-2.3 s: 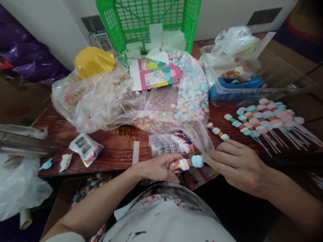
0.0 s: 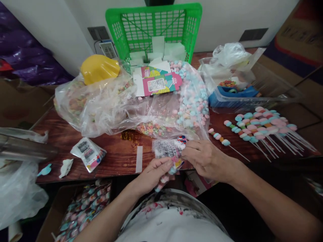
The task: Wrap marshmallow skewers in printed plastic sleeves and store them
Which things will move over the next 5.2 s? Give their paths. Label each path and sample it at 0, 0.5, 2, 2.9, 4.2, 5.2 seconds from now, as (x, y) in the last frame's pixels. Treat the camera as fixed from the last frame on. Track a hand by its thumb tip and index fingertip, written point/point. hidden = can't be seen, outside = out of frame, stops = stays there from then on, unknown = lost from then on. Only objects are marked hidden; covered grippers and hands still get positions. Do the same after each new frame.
marshmallow skewer: (166, 177) (157, 165) (120, 192) (111, 183) (164, 177) (158, 192)
printed clear plastic sleeve: (167, 175) (157, 162) (120, 192) (111, 183) (164, 177) (158, 192)
gold twist tie: hidden hidden hidden hidden (172, 156) (178, 175)
left hand: (175, 163)/(178, 171) (160, 156)/(164, 150) (137, 175)/(137, 183) (120, 163)/(125, 168) (174, 156)/(175, 160) (178, 186)/(178, 187)
right hand: (187, 154)/(185, 161) (162, 159)/(162, 162) (142, 166)/(142, 173) (141, 134)/(141, 136) (181, 157)/(169, 154) (189, 183)/(181, 187)

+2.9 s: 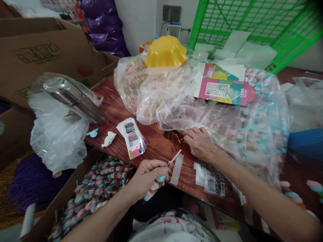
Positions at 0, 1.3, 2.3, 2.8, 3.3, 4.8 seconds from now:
marshmallow skewer: (155, 185) (234, 228) outside outside (308, 221) hidden
printed clear plastic sleeve: (155, 185) (234, 228) outside outside (308, 221) hidden
gold twist tie: hidden (255, 208) outside hidden hidden hidden
left hand: (171, 168)/(169, 173) (255, 208)/(247, 208) outside outside outside (190, 201)/(200, 198)
right hand: (189, 140)/(187, 141) (269, 217)/(254, 204) outside outside unknown

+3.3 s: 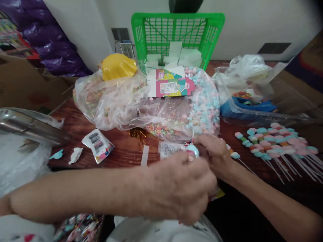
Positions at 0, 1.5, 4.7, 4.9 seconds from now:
marshmallow skewer: hidden hidden (239, 170) (214, 167)
left hand: (194, 180)/(194, 191) (153, 180)/(160, 175) (178, 154)/(177, 156) (177, 154)/(177, 156)

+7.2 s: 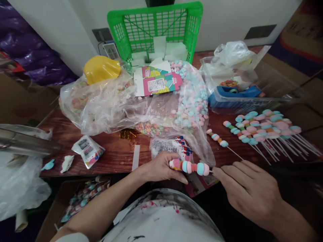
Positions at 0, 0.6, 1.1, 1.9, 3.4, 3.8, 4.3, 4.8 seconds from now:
marshmallow skewer: (189, 167) (185, 173) (187, 174) (187, 169) (190, 159) (186, 158) (186, 158) (209, 128)
printed clear plastic sleeve: (173, 164) (176, 171) (172, 175) (176, 170) (182, 160) (171, 156) (173, 157) (181, 158)
left hand: (190, 185)/(180, 173) (192, 194)/(188, 172) (174, 193)/(186, 160) (179, 174)/(179, 173) (189, 175)/(193, 157) (172, 161)/(172, 157) (165, 156)/(171, 155) (172, 154)/(176, 151)
right hand: (226, 177)/(213, 173) (219, 186)/(204, 179) (219, 182)/(207, 178) (215, 176)/(205, 174) (216, 163)/(207, 160) (215, 168)/(207, 165) (211, 163)/(207, 163) (194, 156)/(195, 154)

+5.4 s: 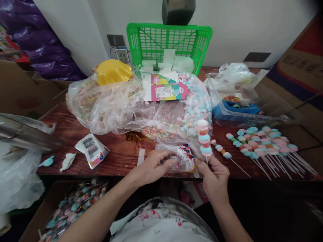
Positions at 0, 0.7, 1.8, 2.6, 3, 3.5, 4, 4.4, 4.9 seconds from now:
marshmallow skewer: (204, 138) (208, 139) (223, 151) (224, 168) (216, 175) (204, 171) (194, 173) (187, 169) (180, 165)
printed clear plastic sleeve: (179, 164) (182, 162) (185, 160) (188, 159) (189, 166) (190, 167) (196, 173) (188, 169) (181, 165)
left hand: (179, 163)/(181, 160) (174, 157)/(169, 166) (175, 158)/(179, 157) (176, 163)/(182, 160) (180, 167)/(186, 164) (195, 186)/(193, 161) (205, 185)/(193, 176) (201, 176)/(189, 173) (202, 173)/(195, 176)
right hand: (197, 162)/(196, 158) (197, 160)/(197, 157) (230, 172)/(229, 163) (254, 184)/(247, 179) (248, 187)/(238, 181) (233, 179)/(224, 172) (214, 175)/(207, 179) (212, 169)/(206, 171) (198, 165)/(190, 168)

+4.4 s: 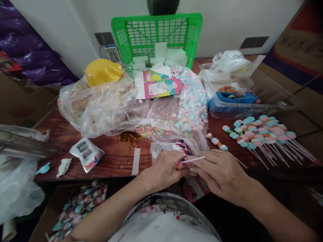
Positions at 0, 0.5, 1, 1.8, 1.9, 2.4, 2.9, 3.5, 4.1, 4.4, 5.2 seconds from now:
marshmallow skewer: (178, 166) (170, 163) (162, 160) (160, 165) (163, 171) (158, 173) (143, 192) (116, 190) (107, 174) (105, 175) (105, 180)
printed clear plastic sleeve: (179, 166) (171, 163) (162, 160) (160, 165) (163, 171) (158, 173) (141, 193) (113, 194) (108, 172) (107, 173) (105, 180)
gold twist tie: hidden hidden hidden hidden hidden hidden hidden hidden hidden (132, 142) (139, 136)
left hand: (192, 173)/(181, 170) (191, 170)/(186, 173) (162, 157)/(167, 160) (159, 152)/(161, 142) (160, 155)/(168, 150) (162, 159)/(163, 169) (156, 175)/(154, 186) (128, 177)/(127, 184) (111, 164)/(108, 179) (110, 165)/(113, 177) (109, 164)/(115, 168)
right hand: (201, 165)/(195, 167) (186, 162)/(178, 166) (171, 151)/(163, 146) (161, 159)/(162, 162) (167, 155)/(167, 163) (166, 157)/(165, 164) (164, 167)/(158, 172) (135, 170)/(130, 173) (132, 137)/(134, 139) (133, 137)/(134, 140) (143, 134)/(143, 136)

